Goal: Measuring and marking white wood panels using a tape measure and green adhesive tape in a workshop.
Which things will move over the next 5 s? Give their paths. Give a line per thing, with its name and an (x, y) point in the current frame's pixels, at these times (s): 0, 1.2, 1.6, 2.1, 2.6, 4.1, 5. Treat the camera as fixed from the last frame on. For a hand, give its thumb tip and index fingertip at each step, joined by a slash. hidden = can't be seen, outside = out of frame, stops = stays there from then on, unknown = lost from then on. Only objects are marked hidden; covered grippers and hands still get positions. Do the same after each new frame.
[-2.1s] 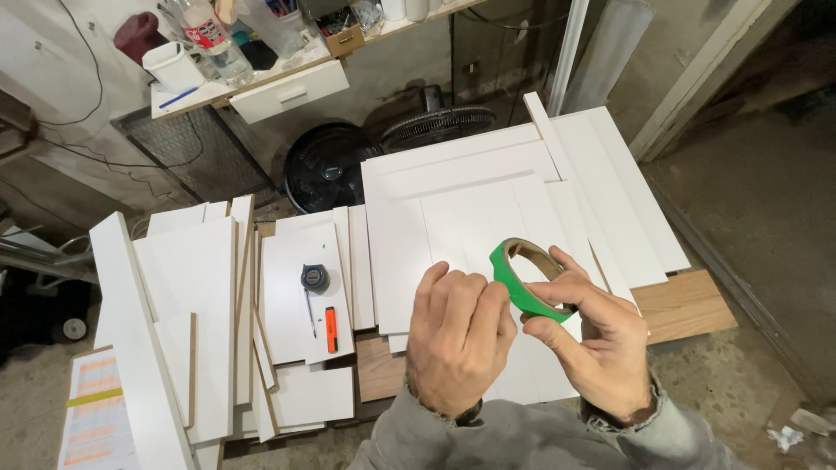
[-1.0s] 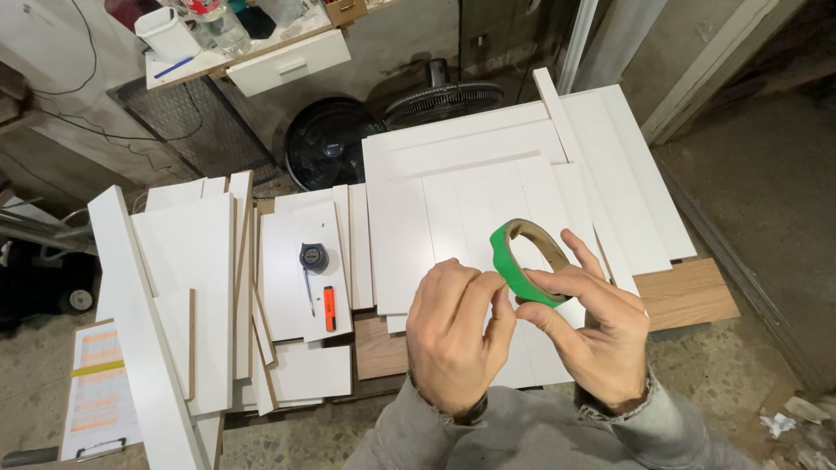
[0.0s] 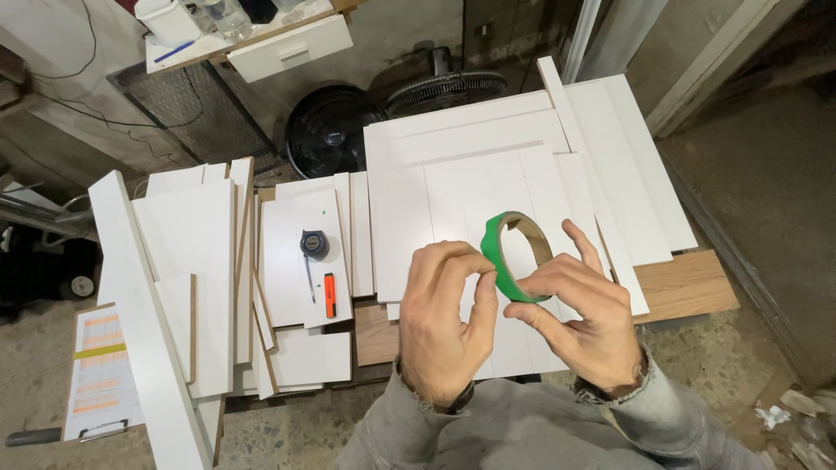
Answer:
green tape roll: (517, 257) (488, 266) (490, 274) (494, 272) (498, 273) (501, 278) (527, 288)
long green tape strip: hidden hidden hidden hidden hidden (413, 228) (329, 193)
left hand: (493, 275)/(484, 264) (464, 257)/(461, 255) (437, 241)/(436, 242) (413, 226)/(411, 232) (409, 219)/(405, 224) (338, 181)/(339, 193) (251, 165)/(255, 178)
right hand: (507, 312)/(517, 297) (501, 312)/(501, 298) (506, 303)/(506, 300) (505, 305)/(508, 298) (494, 286)/(503, 296) (512, 290)/(517, 296) (542, 294)/(538, 300)

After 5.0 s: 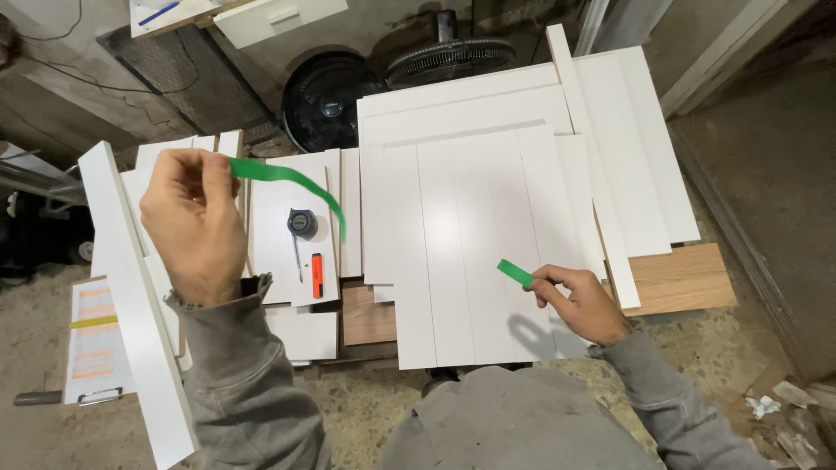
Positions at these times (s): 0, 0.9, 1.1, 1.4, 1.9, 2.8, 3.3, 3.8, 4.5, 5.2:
green tape roll: (519, 275) (535, 288) stops
long green tape strip: (300, 180) (438, 223) (425, 223) (443, 209) (440, 147) (439, 140) stops
left hand: (210, 150)/(217, 164) (365, 206)/(362, 212) (359, 208)/(356, 215) (372, 209)/(369, 211) (399, 167)/(394, 169) stops
right hand: (532, 286)/(528, 291) (475, 224)/(457, 234) (477, 250)/(471, 253) (510, 222)/(510, 226) (500, 152)/(506, 156) (492, 149)/(500, 152) stops

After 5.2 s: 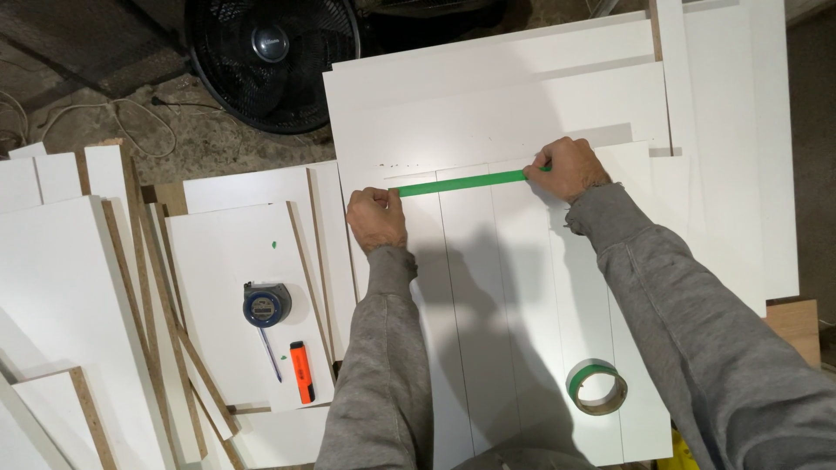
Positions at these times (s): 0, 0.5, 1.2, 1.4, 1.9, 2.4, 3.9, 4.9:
green tape roll: (597, 388) (597, 388) (597, 388) (597, 388) (624, 429) outside outside outside
long green tape strip: (461, 183) (460, 184) (479, 194) stops
left hand: (395, 192)/(388, 202) (392, 191)/(386, 180) (429, 234)/(399, 200) (425, 264)/(390, 235) outside/(585, 449) outside unknown
right hand: (528, 173)/(540, 172) (542, 180)/(537, 159) (600, 229)/(604, 187) (609, 334)/(601, 311) (634, 465)/(637, 459) outside outside outside

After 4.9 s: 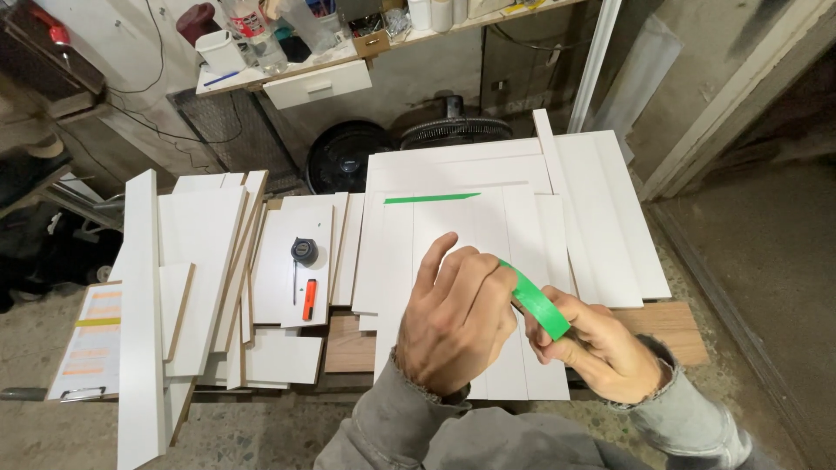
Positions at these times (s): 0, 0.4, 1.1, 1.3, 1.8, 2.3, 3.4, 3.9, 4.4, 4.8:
green tape roll: (533, 302) (533, 288) (532, 313) (532, 312) (525, 300) (538, 288) (531, 295) (542, 282) (565, 279) (559, 265)
left hand: (499, 291)/(507, 277) (503, 304)/(499, 291) (492, 301)/(494, 292) (487, 305)/(494, 296) (512, 312)/(498, 288) (504, 311)/(505, 304) (500, 308)/(495, 294) (516, 302)/(508, 291) (524, 285)/(504, 256) (536, 275)/(508, 239)
right hand: (543, 351)/(538, 340) (551, 336)/(550, 334) (546, 359)/(539, 348) (545, 354)/(538, 342) (542, 352)/(535, 340) (540, 319)/(539, 314) (527, 299)/(527, 292) (527, 297)/(530, 289) (556, 294)/(561, 280) (554, 299)/(563, 249)

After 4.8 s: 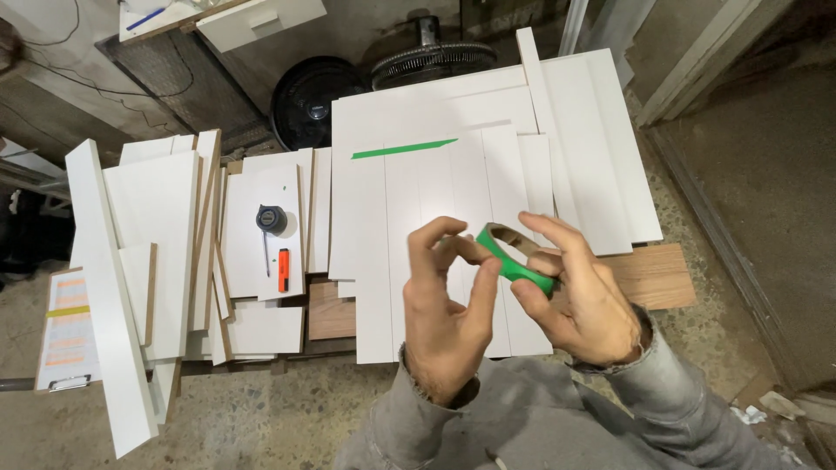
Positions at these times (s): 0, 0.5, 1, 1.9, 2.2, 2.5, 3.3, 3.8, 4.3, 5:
green tape roll: (517, 257) (533, 280) (540, 284) (531, 293) (539, 303) (537, 305) (474, 313) stops
short green tape strip: hidden hidden hidden (467, 275) (470, 278) (469, 280) (448, 198) (470, 182) (477, 145) (476, 142)
left hand: (495, 263)/(461, 223) (451, 263)/(410, 235) (448, 263)/(405, 234) (431, 263)/(392, 235) (427, 263)/(389, 236) (427, 263)/(391, 238) (421, 200)/(391, 180) (445, 174)/(418, 164) (455, 148)/(433, 138) (456, 145)/(436, 133)
right hand: (518, 284)/(530, 225) (523, 285)/(528, 292) (527, 284)/(535, 291) (521, 290)/(525, 290) (520, 292)/(523, 300) (514, 296)/(517, 309) (487, 239)/(479, 234) (497, 186)/(495, 191) (498, 142)/(503, 146) (497, 137)/(504, 141)

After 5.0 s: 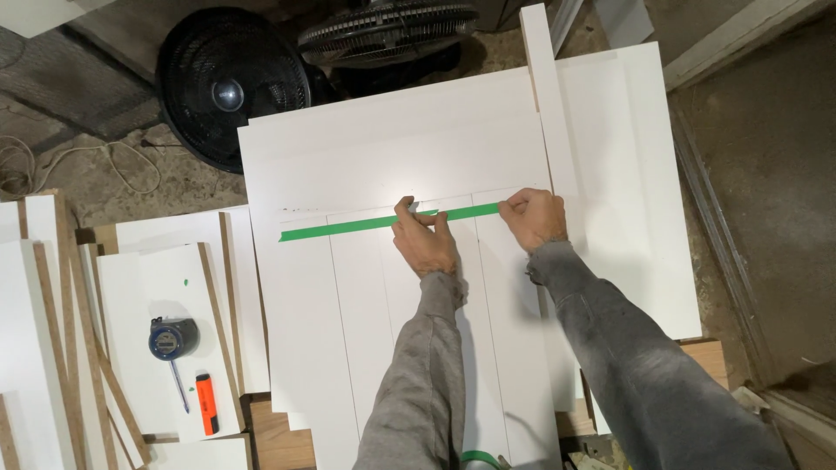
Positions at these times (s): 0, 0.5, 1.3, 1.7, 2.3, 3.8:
left hand: (443, 219)/(413, 200) (443, 217)/(415, 195) (442, 216)/(408, 193) (439, 216)/(383, 197) (433, 252)/(422, 240) outside
right hand: (502, 207)/(511, 208) (501, 205)/(510, 206) (500, 204)/(511, 206) (503, 204)/(525, 212) (521, 254)/(528, 244) outside

